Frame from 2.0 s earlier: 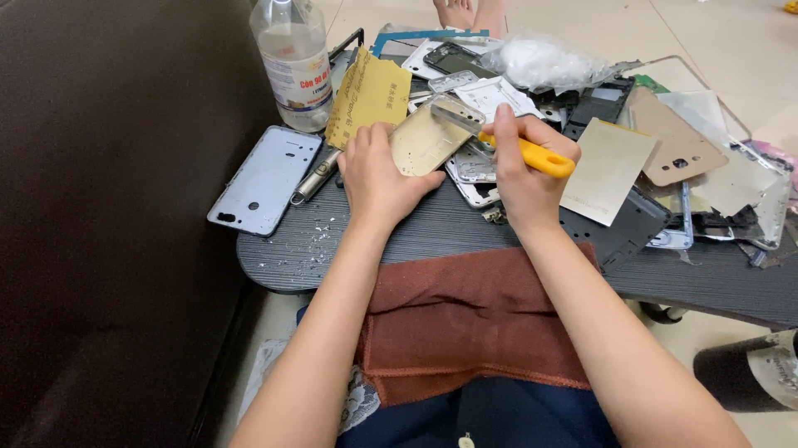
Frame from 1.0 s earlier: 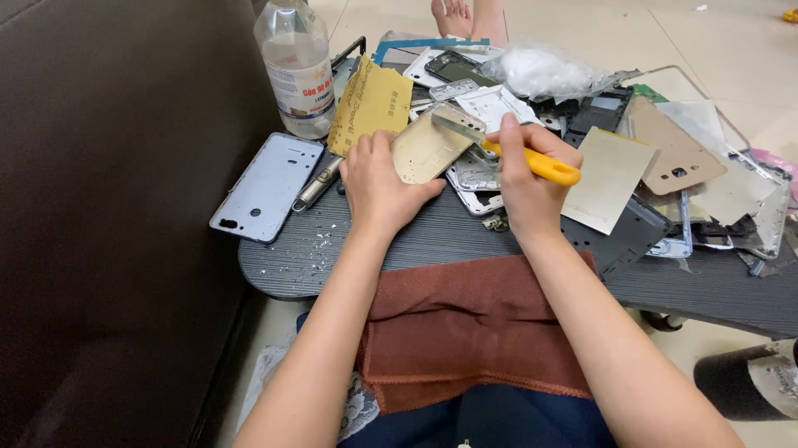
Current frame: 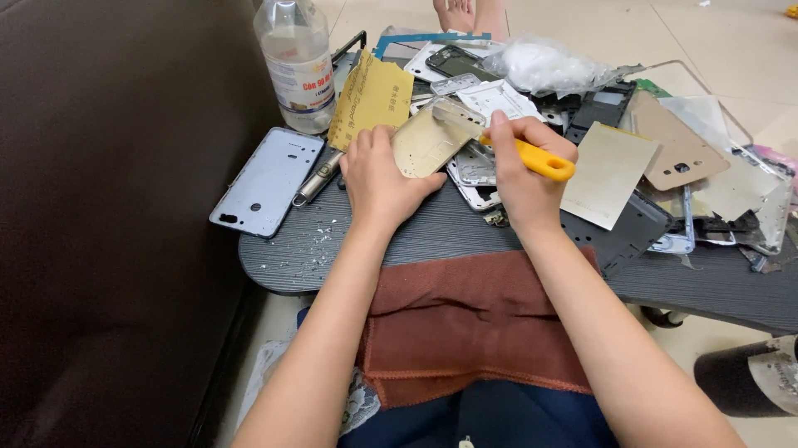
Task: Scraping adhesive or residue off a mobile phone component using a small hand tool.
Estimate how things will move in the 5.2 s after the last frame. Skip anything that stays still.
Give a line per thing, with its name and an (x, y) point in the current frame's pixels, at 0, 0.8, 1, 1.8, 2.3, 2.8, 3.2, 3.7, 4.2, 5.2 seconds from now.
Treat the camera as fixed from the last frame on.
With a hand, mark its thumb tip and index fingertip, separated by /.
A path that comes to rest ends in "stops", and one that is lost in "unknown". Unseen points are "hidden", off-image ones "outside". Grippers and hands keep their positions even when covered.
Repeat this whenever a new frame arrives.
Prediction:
yellow-handled knife: (505, 144) (507, 146) (506, 146) (504, 144) (506, 143) (511, 142) (506, 145) (509, 144) (513, 142) (521, 138)
right hand: (498, 111)/(487, 133) (504, 111)/(490, 133) (502, 110)/(488, 134) (498, 113)/(486, 133) (501, 111)/(490, 131) (508, 107)/(493, 129) (500, 109)/(488, 132) (506, 108)/(491, 130) (510, 108)/(493, 131) (521, 108)/(503, 126)

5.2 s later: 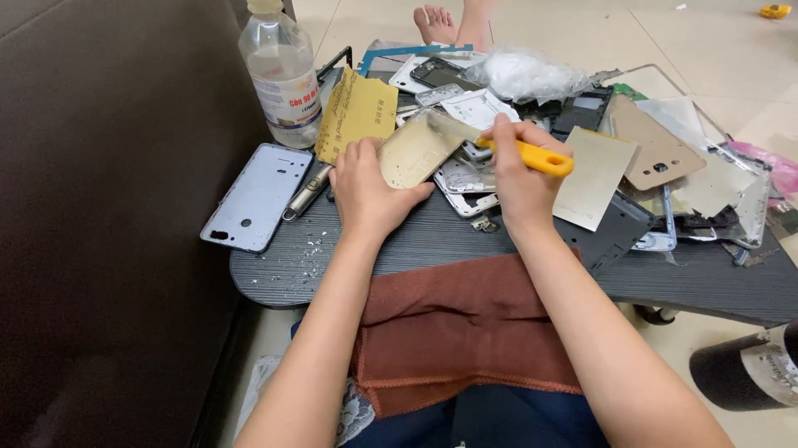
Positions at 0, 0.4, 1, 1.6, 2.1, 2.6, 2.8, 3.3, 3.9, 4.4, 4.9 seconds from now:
yellow-handled knife: (501, 144) (497, 145) (493, 149) (494, 148) (490, 150) (484, 153) (480, 156) (487, 151) (492, 148) (492, 149) (486, 151)
right hand: (500, 116)/(484, 134) (493, 120)/(478, 137) (487, 123)/(475, 141) (488, 123)/(478, 140) (483, 129)/(470, 145) (472, 133)/(460, 148) (468, 135)/(458, 154) (481, 125)/(464, 148) (488, 120)/(468, 145) (486, 122)/(467, 145) (479, 126)/(461, 150)

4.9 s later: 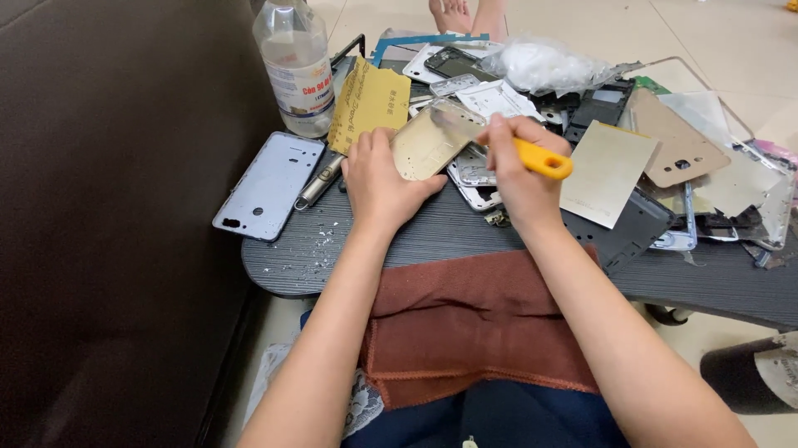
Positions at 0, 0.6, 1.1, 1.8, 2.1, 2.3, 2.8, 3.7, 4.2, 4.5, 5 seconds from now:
yellow-handled knife: (504, 143) (507, 144) (504, 142) (509, 140) (517, 140) (506, 143) (506, 143) (504, 143) (486, 164) (484, 167) (476, 168)
right hand: (497, 117)/(478, 142) (504, 113)/(482, 138) (496, 115)/(478, 142) (503, 111)/(483, 138) (512, 110)/(491, 134) (501, 112)/(481, 137) (499, 113)/(480, 137) (495, 124)/(507, 126) (466, 140)/(459, 154) (463, 145)/(458, 170) (452, 152)/(450, 168)

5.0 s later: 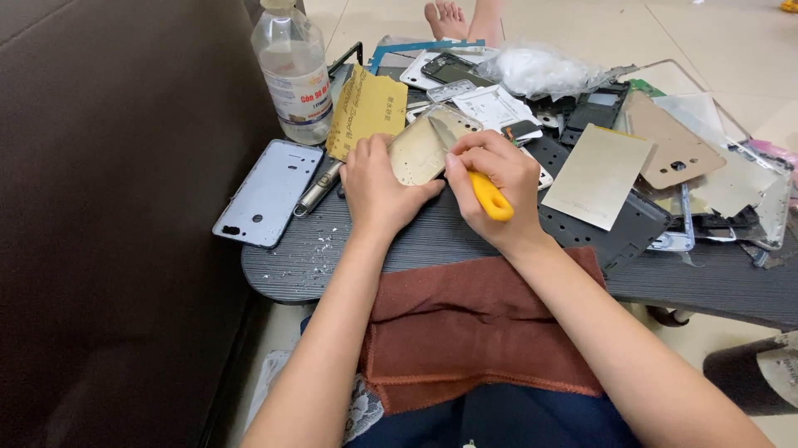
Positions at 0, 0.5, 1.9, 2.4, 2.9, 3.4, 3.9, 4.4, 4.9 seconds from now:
right hand: (447, 157)/(446, 173) (447, 157)/(446, 177) (450, 152)/(448, 170) (453, 150)/(451, 170) (458, 146)/(452, 166) (460, 148)/(457, 171) (466, 145)/(459, 169) (462, 146)/(456, 167) (457, 150)/(455, 170)

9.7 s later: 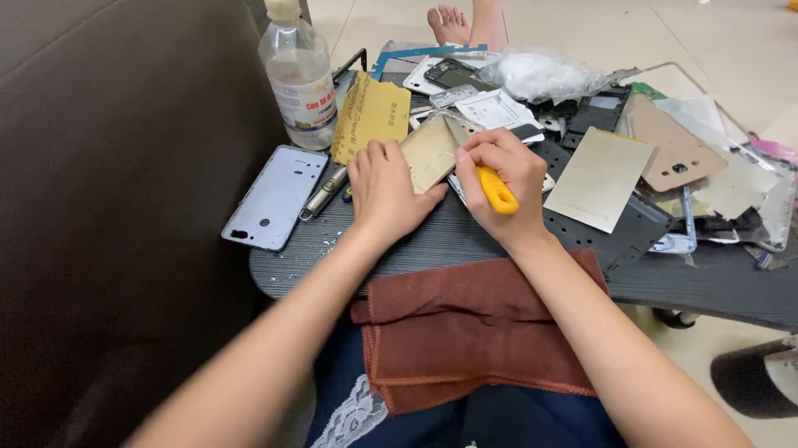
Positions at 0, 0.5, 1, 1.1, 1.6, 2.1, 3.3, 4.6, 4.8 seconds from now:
pale gold phone back shell: (431, 154) (431, 166) (436, 164) (434, 167) (447, 162) (444, 163) (445, 158) stops
left hand: (442, 191)/(398, 151) (434, 244)/(403, 154) (398, 246)/(401, 174) (400, 235)/(397, 174) (437, 223)/(429, 169) (434, 224)/(421, 162) (399, 249)/(387, 186) (447, 182)/(392, 157) (454, 186)/(401, 162)
right hand: (459, 151)/(457, 168) (462, 155)/(462, 174) (465, 159)/(463, 178) (464, 161)/(462, 178) (469, 157)/(464, 176) (470, 152)/(465, 174) (473, 150)/(470, 172) (472, 152)/(474, 152) (469, 159)/(485, 156)

